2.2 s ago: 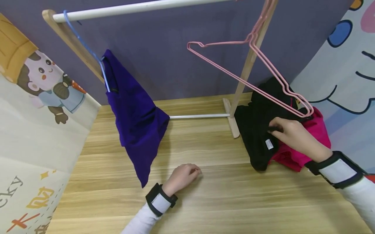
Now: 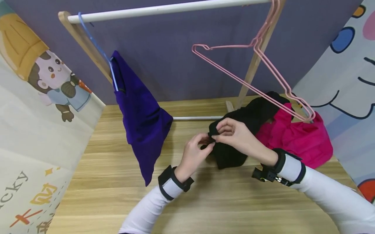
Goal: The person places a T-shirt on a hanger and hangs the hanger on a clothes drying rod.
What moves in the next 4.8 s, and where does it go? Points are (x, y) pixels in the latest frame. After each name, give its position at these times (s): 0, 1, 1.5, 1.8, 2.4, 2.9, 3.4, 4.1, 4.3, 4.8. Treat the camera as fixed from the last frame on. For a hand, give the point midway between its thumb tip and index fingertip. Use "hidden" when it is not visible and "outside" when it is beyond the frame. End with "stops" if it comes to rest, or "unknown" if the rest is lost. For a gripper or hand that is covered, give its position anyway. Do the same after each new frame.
black T-shirt: (243, 124) (238, 147) (234, 157) (233, 157) (216, 143) (205, 138) (210, 122) (213, 144) (213, 147) (221, 153)
left hand: (214, 141) (205, 163) (195, 174) (191, 175) (170, 160) (147, 139) (118, 115) (147, 136) (151, 137) (165, 142)
right hand: (218, 134) (216, 142) (217, 148) (223, 151) (234, 129) (257, 117) (272, 100) (270, 127) (272, 131) (272, 143)

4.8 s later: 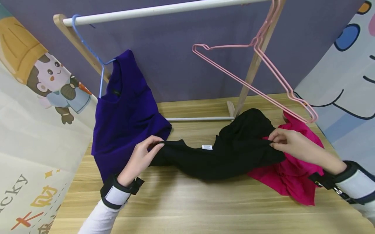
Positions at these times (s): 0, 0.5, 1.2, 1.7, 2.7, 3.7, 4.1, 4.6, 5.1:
pink wire hanger: (255, 65) (255, 65) (256, 65) (254, 67) (249, 78) (271, 125) (274, 127) (275, 128) (280, 125)
left hand: (164, 144) (173, 154) (177, 152) (177, 152) (180, 154) (178, 152) (178, 154) (177, 151) (174, 152)
right hand: (274, 145) (272, 154) (284, 84) (277, 74) (278, 82) (302, 120) (306, 122) (305, 122) (311, 119)

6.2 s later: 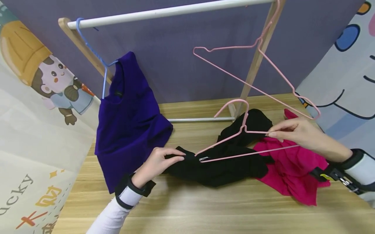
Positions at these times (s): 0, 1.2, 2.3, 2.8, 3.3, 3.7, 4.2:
black T-shirt: (223, 162) (223, 161) (216, 165) (217, 164) (215, 162) stops
pink wire hanger: (246, 140) (239, 150) (203, 151) (200, 145) (190, 139) (186, 138) (185, 138)
left hand: (185, 158) (191, 165) (196, 153) (199, 149) (189, 144) (183, 143) (183, 144)
right hand: (273, 135) (262, 157) (227, 155) (225, 145) (216, 149) (230, 155) (224, 151)

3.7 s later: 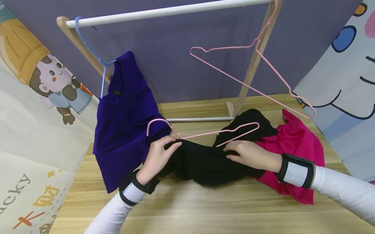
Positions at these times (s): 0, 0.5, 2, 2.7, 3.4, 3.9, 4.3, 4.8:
black T-shirt: (212, 161) (212, 161) (216, 154) (213, 156) (215, 158) (216, 157) (218, 161) (217, 164)
pink wire hanger: (185, 138) (184, 138) (184, 143) (199, 143) (205, 144) (215, 133) (215, 141) (201, 134)
left hand: (182, 143) (182, 143) (182, 149) (197, 146) (203, 146) (189, 143) (187, 140) (181, 126)
right hand: (228, 154) (222, 150) (257, 130) (236, 143) (232, 148) (247, 143) (251, 164) (232, 169)

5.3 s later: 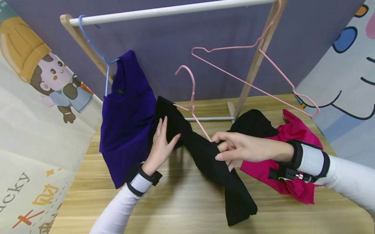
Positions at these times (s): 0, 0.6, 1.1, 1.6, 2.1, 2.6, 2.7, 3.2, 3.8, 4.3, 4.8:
black T-shirt: (208, 156) (197, 122) (192, 126) (174, 123) (176, 129) (177, 132) (177, 131) (177, 135) (186, 128) stops
pink wire hanger: (193, 114) (190, 60) (166, 49) (153, 44) (156, 55) (155, 60) stops
right hand: (216, 154) (198, 108) (169, 82) (152, 74) (158, 88) (158, 96) (159, 97) (164, 107) (171, 127) (186, 144) (232, 146)

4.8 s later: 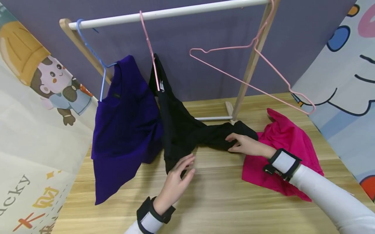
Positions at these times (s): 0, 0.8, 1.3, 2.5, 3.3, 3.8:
magenta T-shirt: (283, 148) (281, 158) (280, 157) (276, 161) (268, 152) (256, 147)
left hand: (197, 165) (205, 166) (224, 174) (269, 171) (251, 144) (237, 123)
right hand: (230, 146) (287, 149) (285, 156) (278, 145) (263, 125) (253, 118)

